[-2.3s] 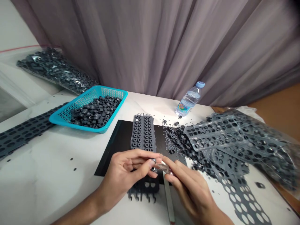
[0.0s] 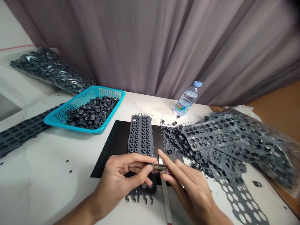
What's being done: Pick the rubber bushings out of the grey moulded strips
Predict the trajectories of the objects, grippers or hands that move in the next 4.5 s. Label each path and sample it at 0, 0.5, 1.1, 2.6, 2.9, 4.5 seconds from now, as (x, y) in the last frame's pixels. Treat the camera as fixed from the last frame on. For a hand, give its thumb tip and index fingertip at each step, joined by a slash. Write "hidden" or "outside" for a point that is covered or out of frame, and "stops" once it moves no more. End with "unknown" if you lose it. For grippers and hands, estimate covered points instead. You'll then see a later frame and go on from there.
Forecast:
pink-handled thread snips: (160, 167) (160, 168) (163, 168) (212, 144) (209, 138) (160, 107)
black rubber bushing: (151, 166) (152, 166) (153, 165) (160, 149) hidden hidden
left hand: (151, 167)/(156, 163) (151, 166)/(156, 162) (151, 167)/(155, 163) (160, 151)/(162, 143) (183, 135)/(191, 128) (138, 136)/(142, 129)
right hand: (167, 175)/(162, 152) (166, 175)/(162, 151) (168, 174)/(162, 153) (204, 149)/(207, 130) (201, 145)/(201, 130) (159, 107)/(161, 105)

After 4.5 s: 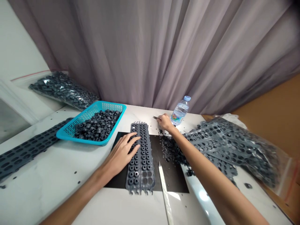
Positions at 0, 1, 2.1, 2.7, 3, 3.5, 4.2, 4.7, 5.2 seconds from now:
white pen-shaped craft knife: (165, 192) (171, 168) (180, 179) (179, 183) (179, 183) (183, 177) (183, 182) (181, 183) (177, 181)
black rubber bushing: hidden hidden (150, 171) (151, 170) (142, 143) (147, 157) (124, 130) hidden hidden
left hand: (139, 146)/(142, 139) (151, 172)/(154, 172) (150, 174)/(152, 172) (150, 174)/(153, 175) (144, 146)/(144, 147) (147, 152)/(151, 155) (124, 130)/(126, 128) (131, 142)/(132, 142) (145, 173)/(147, 172)
right hand: (157, 118)/(158, 116) (174, 166)/(170, 163) (159, 175)/(159, 175) (157, 174)/(159, 178) (157, 174)/(160, 179) (161, 169)/(162, 171) (160, 169)/(160, 172) (158, 173)/(158, 176) (155, 174)/(155, 178)

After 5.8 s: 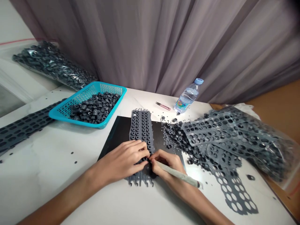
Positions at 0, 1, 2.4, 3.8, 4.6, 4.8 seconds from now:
white pen-shaped craft knife: (176, 174) (184, 165) stops
black rubber bushing: (148, 159) (147, 150) hidden hidden hidden hidden
black rubber bushing: hidden hidden hidden (138, 130) (147, 143) (147, 144)
left hand: (146, 160)/(147, 160) (147, 144)/(153, 148) (111, 111)/(117, 103) (136, 127)/(138, 126) (140, 141)/(148, 140) (141, 142)/(148, 142)
right hand: (152, 161)/(153, 165) (161, 154)/(160, 155) (159, 157)/(159, 158) (159, 159)/(160, 162) (159, 153)/(159, 157) (160, 153)/(159, 157)

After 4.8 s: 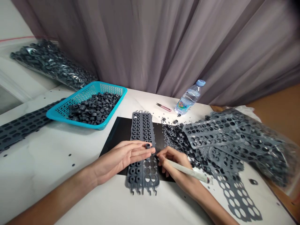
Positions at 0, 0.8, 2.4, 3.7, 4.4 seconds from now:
white pen-shaped craft knife: (185, 170) (180, 168) (174, 168) (174, 161) (173, 162)
left hand: (141, 144)/(149, 145) (120, 119)/(124, 116) (144, 157)/(148, 157) (145, 159)/(149, 157) (149, 160)/(150, 159)
right hand: (160, 156)/(160, 160) (156, 158)/(156, 161) (153, 159)/(155, 162) (158, 162)/(156, 159) (155, 161)/(155, 160)

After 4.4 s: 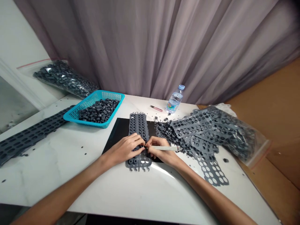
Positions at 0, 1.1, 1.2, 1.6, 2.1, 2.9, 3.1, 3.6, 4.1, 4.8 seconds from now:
white pen-shaped craft knife: (162, 148) (167, 147) (166, 147) (166, 148) (168, 145) (166, 145) (166, 146) (171, 145) (174, 145) (171, 147)
black rubber bushing: (144, 146) (142, 139) (143, 139) (134, 129) hidden hidden hidden hidden hidden hidden
black rubber bushing: hidden hidden hidden hidden hidden (148, 142) (145, 137) (140, 135) (147, 142) (149, 145)
left hand: (144, 148)/(144, 148) (138, 134)/(145, 136) (139, 134)/(145, 137) (132, 126)/(137, 126) (125, 121)/(127, 117) (147, 144)/(148, 144) (146, 137)/(146, 139) (140, 133)/(142, 132) (144, 141)/(149, 142) (146, 146)/(152, 144)
right hand: (148, 149)/(148, 148) (150, 143)/(150, 145) (150, 144)/(150, 146) (150, 145)/(150, 145) (154, 144)/(152, 143) (153, 145)/(151, 145) (153, 145)/(151, 145) (156, 142)/(154, 141) (162, 134)/(161, 136) (158, 136)/(158, 138)

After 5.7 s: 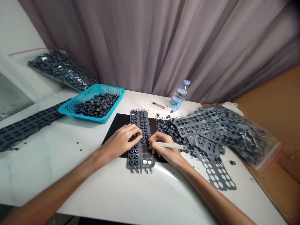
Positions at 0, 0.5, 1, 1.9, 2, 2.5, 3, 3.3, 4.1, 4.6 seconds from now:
grey moulded bushing strip: (140, 139) (140, 139) (140, 139) (140, 139) (140, 139) (140, 139) (140, 139) (140, 139) (142, 148) (142, 147)
white pen-shaped craft knife: (168, 145) (166, 145) (171, 144) (176, 147) (175, 144) (173, 144) (172, 145) (171, 148) (172, 153) (175, 148)
black rubber bushing: hidden (145, 141) (138, 129) (121, 112) hidden hidden hidden hidden hidden hidden
black rubber bushing: hidden hidden hidden hidden hidden hidden (152, 143) (142, 122) (143, 135) (142, 135)
left hand: (142, 136)/(142, 136) (146, 142)/(145, 144) (136, 127)/(139, 126) (121, 114)/(123, 110) (101, 103)/(103, 98) (130, 119)/(132, 117) (151, 145)/(153, 145) (142, 124)/(143, 124) (142, 130)/(148, 131) (143, 130)/(149, 132)
right hand: (152, 144)/(151, 143) (150, 144)/(150, 145) (153, 139)/(153, 139) (156, 143)/(156, 143) (158, 141)/(158, 141) (157, 143)/(156, 143) (156, 144)/(155, 144) (156, 146)/(156, 146) (150, 152)/(152, 154) (155, 141)/(155, 143)

